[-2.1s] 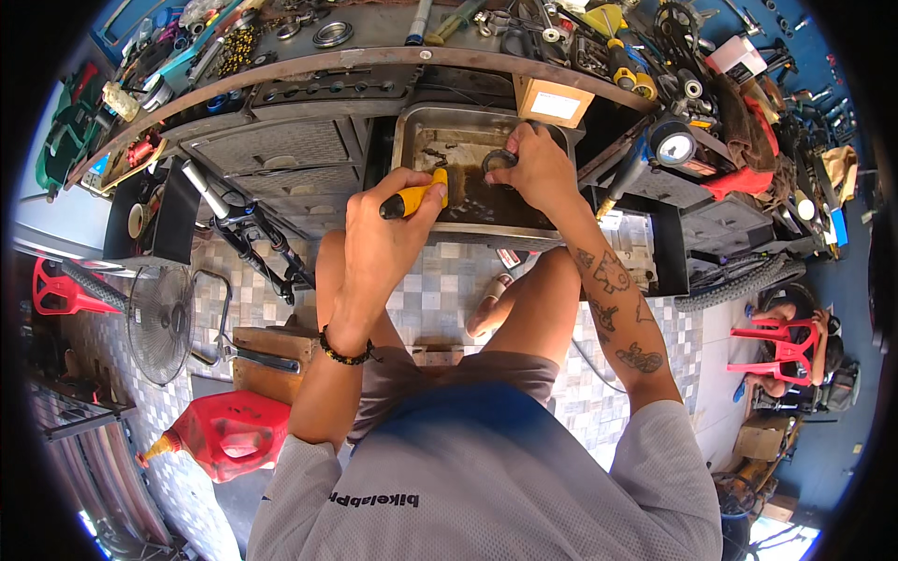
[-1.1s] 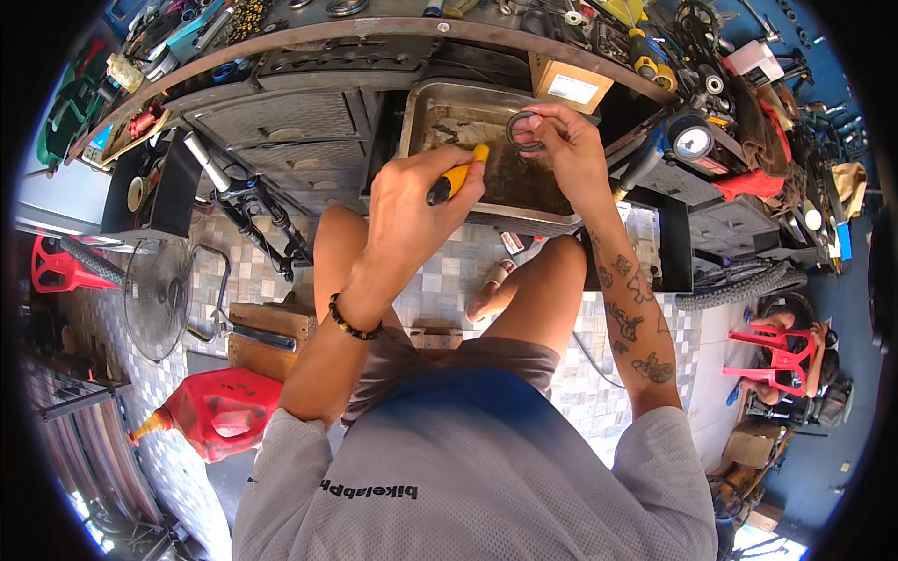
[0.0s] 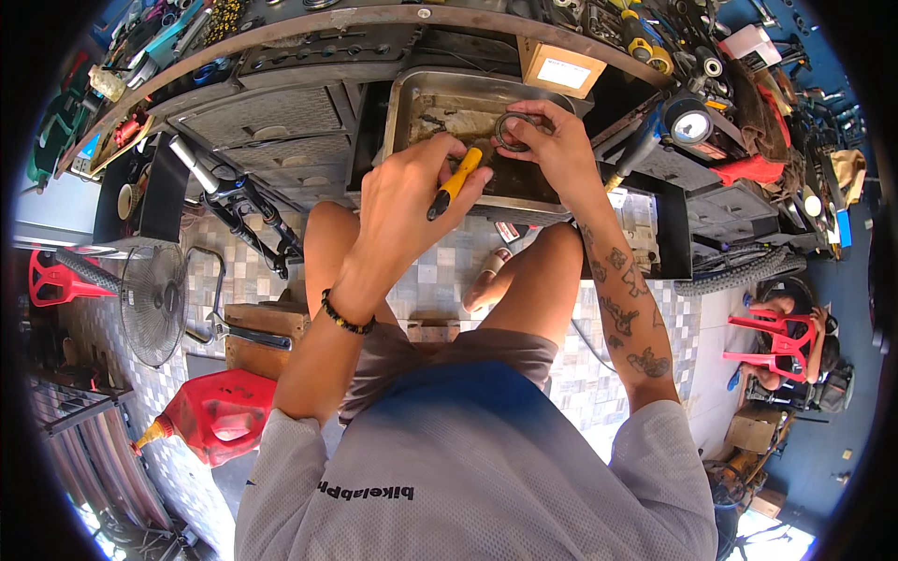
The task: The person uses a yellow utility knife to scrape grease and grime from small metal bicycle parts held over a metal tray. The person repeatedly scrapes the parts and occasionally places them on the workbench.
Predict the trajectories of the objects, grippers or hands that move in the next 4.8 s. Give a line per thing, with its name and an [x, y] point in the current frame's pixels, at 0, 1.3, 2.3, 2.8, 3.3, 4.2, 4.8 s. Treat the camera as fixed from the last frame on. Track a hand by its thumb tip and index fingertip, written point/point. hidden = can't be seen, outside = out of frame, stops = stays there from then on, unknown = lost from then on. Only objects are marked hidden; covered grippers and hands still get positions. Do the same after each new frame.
yellow brush with black handle tip: [457, 180] [462, 164] [448, 167] [445, 165] [449, 163] [417, 141] [439, 146]
left hand: [465, 173]/[456, 160] [481, 151]/[472, 132] [472, 153]/[469, 135] [465, 153]/[456, 141] [473, 150]/[467, 134] [450, 125]/[447, 122] [464, 131]/[460, 135]
right hand: [510, 122]/[507, 108] [513, 117]/[510, 107] [505, 114]/[504, 109] [510, 110]/[508, 101] [504, 118]/[497, 111] [525, 123]/[523, 117] [527, 124]/[522, 102]

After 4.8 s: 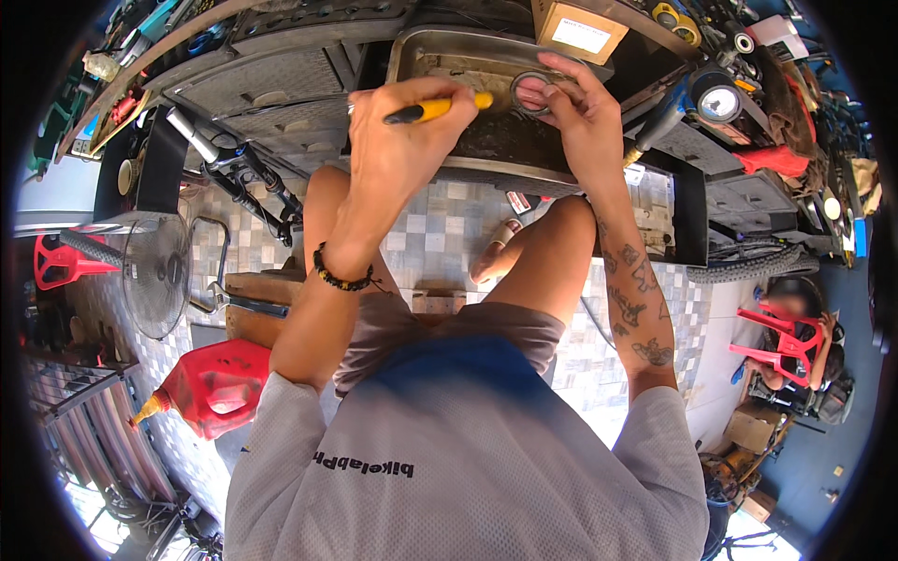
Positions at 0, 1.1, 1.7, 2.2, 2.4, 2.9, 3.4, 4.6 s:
yellow brush with black handle tip: [442, 107] [455, 105] [442, 102] [453, 117] [456, 116] [464, 111] [463, 128] [451, 131]
left hand: [470, 91]/[465, 96] [480, 93]/[478, 90] [467, 89]/[468, 91] [475, 103]/[469, 98] [473, 101]/[465, 93] [491, 102]/[473, 102] [488, 113]/[474, 108] [481, 106]/[471, 106]
right hand: [541, 88]/[535, 65] [534, 98]/[531, 78] [530, 99]/[525, 76] [534, 88]/[528, 76] [532, 88]/[525, 71] [528, 86]/[526, 80] [535, 83]/[536, 74] [519, 82]/[516, 76]

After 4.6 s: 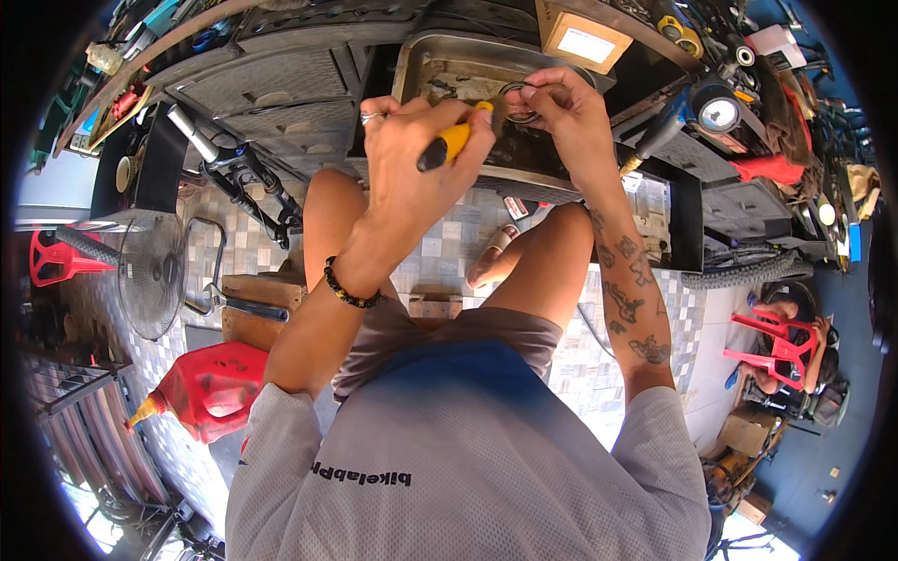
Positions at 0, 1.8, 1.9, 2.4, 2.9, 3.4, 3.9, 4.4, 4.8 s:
yellow brush with black handle tip: [457, 136] [450, 130] [484, 153] [472, 117] [461, 114] [456, 104] [475, 135] [462, 123] [484, 140]
left hand: [487, 113]/[477, 112] [479, 112]/[467, 107] [503, 131]/[492, 119] [509, 105]/[490, 94] [487, 107]/[474, 96] [490, 104]/[482, 89] [491, 127]/[473, 126] [493, 113]/[483, 105] [517, 137]/[504, 125]
right hand: [523, 89]/[520, 84] [537, 75]/[537, 69] [541, 75]/[540, 68] [532, 95]/[509, 76] [538, 104]/[524, 94] [537, 105]/[523, 91] [540, 88]/[532, 72] [536, 85]/[541, 79] [534, 81]/[525, 70]

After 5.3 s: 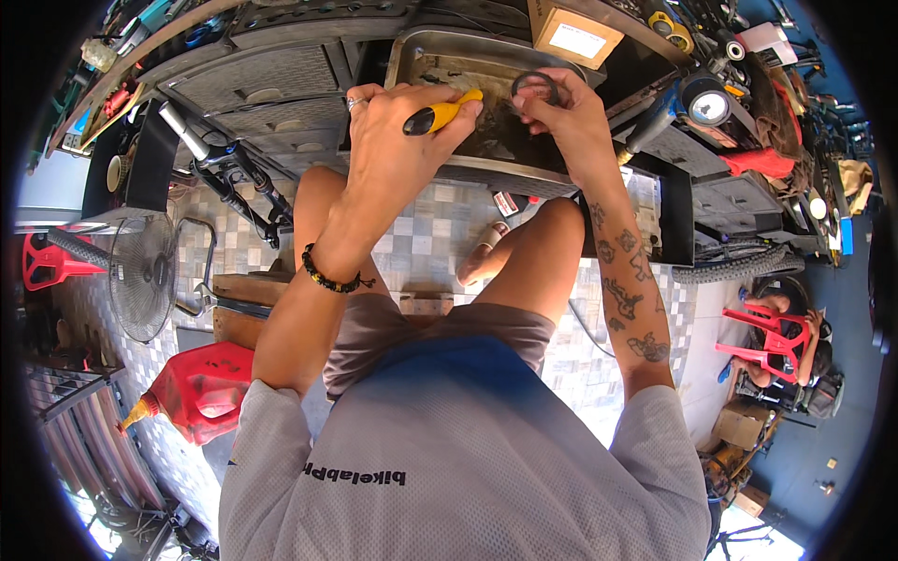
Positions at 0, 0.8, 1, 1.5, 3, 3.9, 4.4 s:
yellow brush with black handle tip: [445, 112] [466, 105] [431, 80] [414, 85] [435, 139] [418, 153] [433, 166]
dark metal bearing ring: [533, 91] [526, 113] [526, 101] [528, 77] [556, 68] outside hidden
left hand: [469, 107]/[451, 97] [485, 97]/[486, 76] [466, 74]/[466, 64] [446, 68]/[446, 79] [459, 118]/[452, 111] [448, 132]/[441, 111] [447, 164]/[445, 135]
right hand: [519, 94]/[521, 81] [507, 113]/[510, 104] [514, 103]/[513, 96] [534, 84]/[529, 68] [570, 70]/[574, 64] outside [465, 16]/[465, 8]

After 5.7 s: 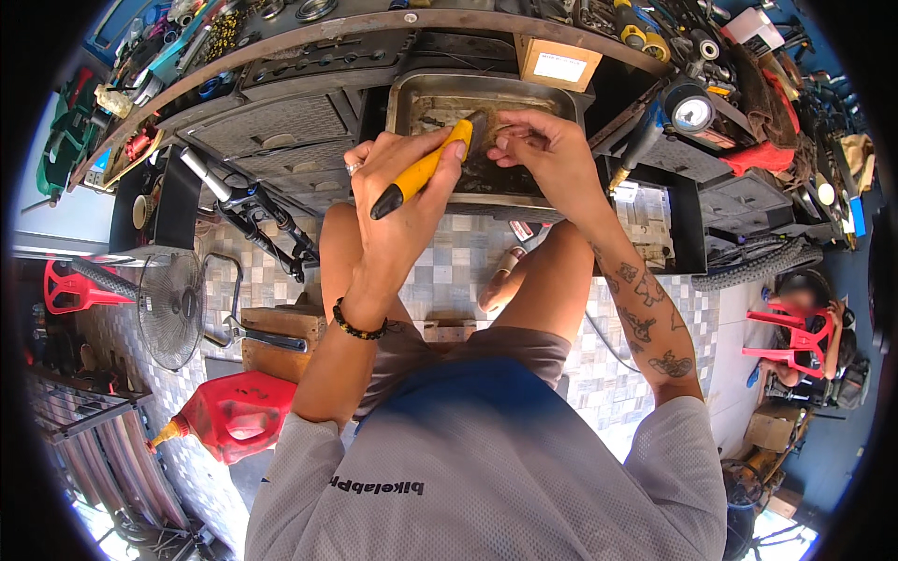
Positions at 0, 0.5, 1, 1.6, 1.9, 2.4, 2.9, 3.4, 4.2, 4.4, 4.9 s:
yellow brush with black handle tip: [429, 164] [411, 158] [428, 162] [416, 146] [430, 155] [430, 160] [449, 178] [411, 172] [427, 164] [430, 163] [391, 159]
thin metal retaining clip: [502, 137] [504, 144] [515, 148] [514, 138] [520, 137] [514, 131] [506, 128] [515, 114] [519, 131] [522, 135] [511, 138]
left hand: [459, 151]/[451, 139] [450, 155]/[446, 128] [453, 157]/[458, 132] [451, 142]/[452, 123] [458, 151]/[462, 132] [449, 157]/[442, 144] [467, 165]/[459, 146] [431, 153]/[424, 138] [454, 157]/[458, 137] [451, 153]/[451, 134] [417, 148]/[420, 134]
right hand: [501, 141]/[492, 119] [504, 151]/[498, 135] [514, 149]/[508, 135] [518, 135]/[511, 127] [517, 136]/[513, 127] [517, 131]/[509, 120] [510, 124]/[501, 115] [516, 115]/[511, 108] [516, 133]/[517, 115] [516, 137]/[521, 121] [516, 138]/[510, 129]

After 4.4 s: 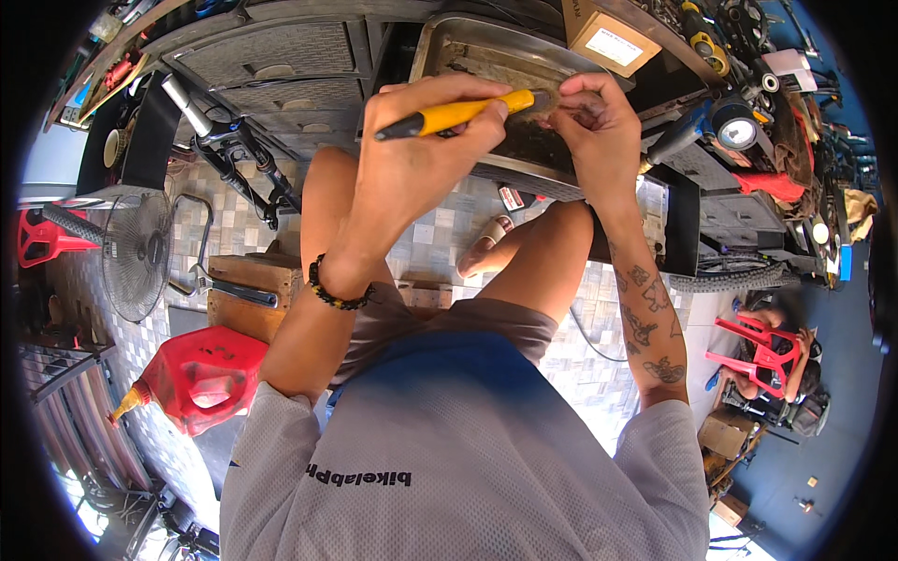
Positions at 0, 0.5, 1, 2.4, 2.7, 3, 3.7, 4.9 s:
yellow brush with black handle tip: [460, 114] [415, 102] [446, 115] [464, 159] [466, 171] [460, 171] [453, 144] [459, 117]
tiny metal bicycle part: hidden hidden hidden hidden hidden [473, 57] [521, 63] [544, 106]
left hand: [489, 107]/[489, 87] [449, 95]/[453, 81] [480, 101]/[483, 82] [475, 157]/[487, 128] [485, 162]/[485, 144] [475, 158]/[474, 143] [482, 133]/[469, 127] [482, 107]/[479, 97]
right hand: [548, 106]/[559, 90] [550, 107]/[545, 96] [547, 105]/[549, 84] outside [486, 66]/[486, 54] [478, 69]/[476, 55] [519, 65]/[520, 61] [541, 97]/[533, 93]

